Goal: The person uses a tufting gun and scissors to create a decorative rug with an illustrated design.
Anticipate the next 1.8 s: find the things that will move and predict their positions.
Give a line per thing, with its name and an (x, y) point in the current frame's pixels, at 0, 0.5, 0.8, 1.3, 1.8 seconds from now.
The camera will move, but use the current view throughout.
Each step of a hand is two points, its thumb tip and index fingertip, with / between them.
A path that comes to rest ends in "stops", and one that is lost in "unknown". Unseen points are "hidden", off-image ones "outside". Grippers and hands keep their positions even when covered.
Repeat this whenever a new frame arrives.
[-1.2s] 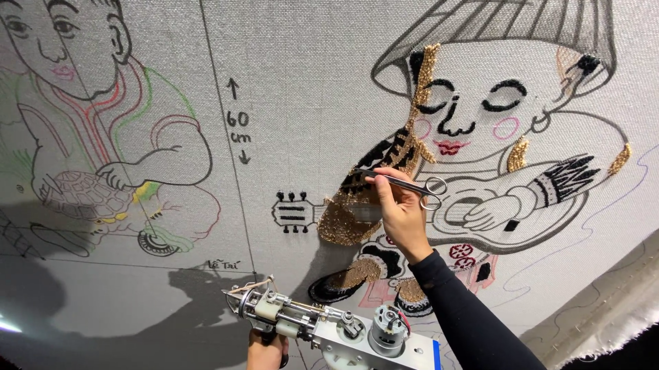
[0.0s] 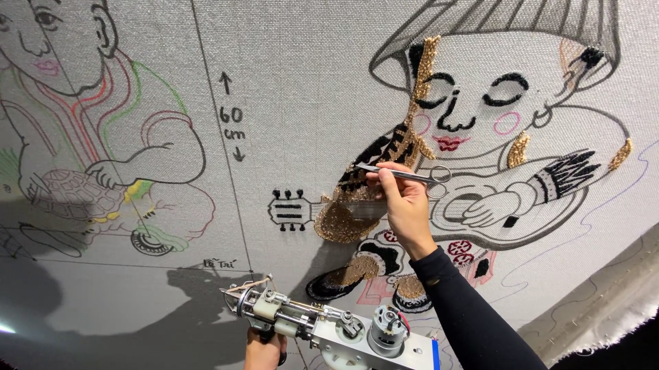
small metal scissors: (406, 175) (400, 174) (399, 175) (380, 161) (390, 171)
right hand: (385, 173)/(377, 166) (382, 172)/(373, 165) (383, 175)/(373, 170) (351, 169)/(359, 177) (359, 179)/(360, 185)

